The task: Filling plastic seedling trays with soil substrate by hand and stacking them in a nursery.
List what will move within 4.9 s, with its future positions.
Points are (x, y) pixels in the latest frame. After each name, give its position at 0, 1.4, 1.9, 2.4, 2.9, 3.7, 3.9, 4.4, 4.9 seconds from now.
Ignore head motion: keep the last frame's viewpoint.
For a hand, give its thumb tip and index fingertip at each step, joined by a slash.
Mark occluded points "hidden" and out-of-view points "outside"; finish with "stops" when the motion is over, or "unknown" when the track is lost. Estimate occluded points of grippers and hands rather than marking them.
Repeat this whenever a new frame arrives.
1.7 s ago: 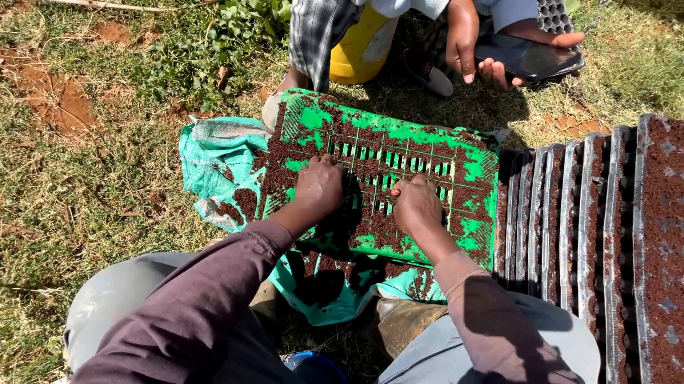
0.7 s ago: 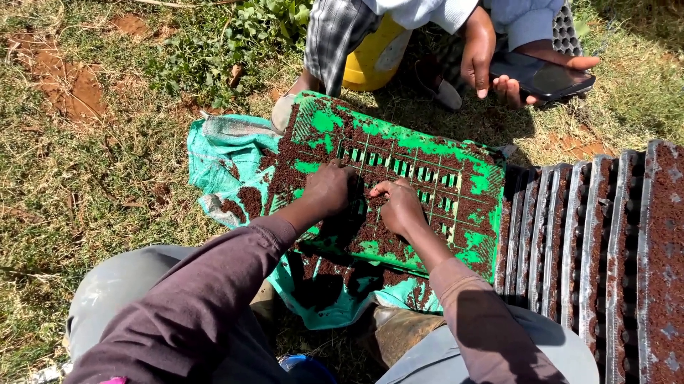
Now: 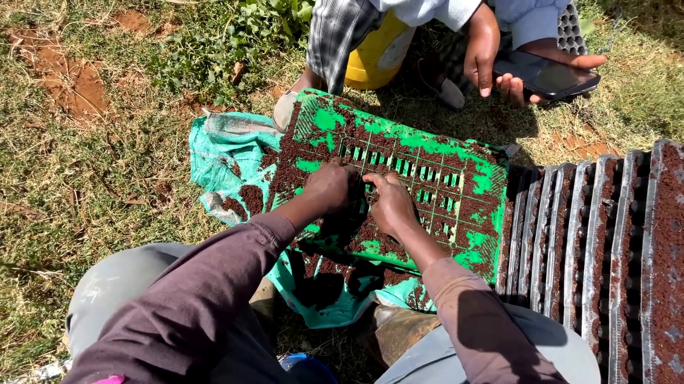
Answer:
left hand: (341, 194)/(351, 185) (340, 184)/(346, 171) (308, 158)/(316, 151) (320, 174)/(321, 173) (320, 195)/(318, 193) (355, 212)/(352, 217) (356, 222)/(355, 221) (342, 210)/(348, 209) (334, 196)/(335, 187)
right hand: (391, 205)/(366, 185) (404, 183)/(391, 156) (364, 165)/(350, 129) (329, 162)/(324, 152) (333, 195)/(322, 176) (361, 222)/(354, 205) (368, 245)/(356, 216) (432, 210)/(464, 209) (395, 196)/(403, 181)

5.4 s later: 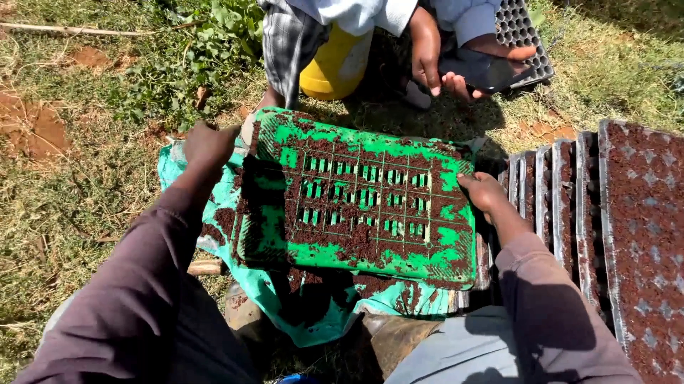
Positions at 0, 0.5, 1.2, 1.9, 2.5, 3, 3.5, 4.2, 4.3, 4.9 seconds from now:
green plastic crate: (360, 199) (367, 207) (369, 192) (380, 178) (398, 159) (395, 161) (385, 168) (382, 171) (380, 165) (373, 148)
left hand: (241, 137)/(225, 141) (260, 133)/(262, 149) (243, 125)/(231, 134) (227, 130)/(230, 134) (214, 146)/(227, 142) (236, 145)/(251, 166) (261, 128)/(267, 143) (271, 140)/(256, 154) (271, 135)/(253, 149) (253, 131)/(251, 134)
right hand: (459, 178)/(473, 178) (466, 169)/(483, 176) (487, 140)/(485, 144) (520, 129)/(511, 132) (530, 129)/(520, 122) (520, 147)/(523, 133) (503, 158)/(508, 160) (483, 146)/(505, 164) (481, 146)/(506, 165) (486, 145)/(498, 168)

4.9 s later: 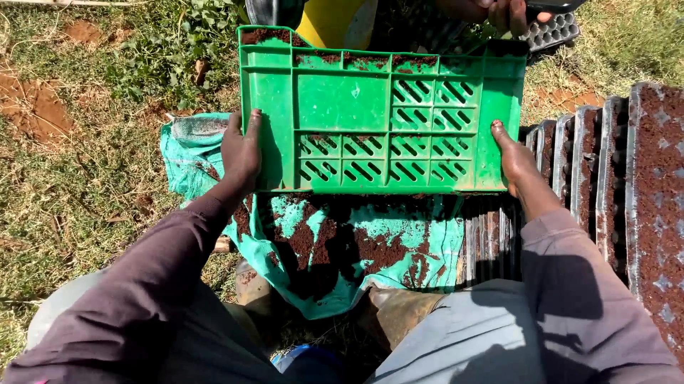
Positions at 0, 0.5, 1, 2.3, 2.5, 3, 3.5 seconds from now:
green plastic crate: (379, 123) (389, 120) (393, 134) (390, 142) (385, 146) (401, 150) (394, 149)
left hand: (255, 107)/(254, 110) (250, 108)/(248, 104) (257, 123)/(250, 115) (263, 120)/(253, 114) (263, 101)/(254, 104) (240, 88)/(249, 111) (254, 94)/(258, 119)
right hand: (497, 117)/(509, 142) (522, 128)/(520, 152) (514, 146)/(508, 179) (515, 159)/(525, 155) (512, 131)/(528, 141) (544, 118)/(566, 128) (508, 127)/(539, 135)

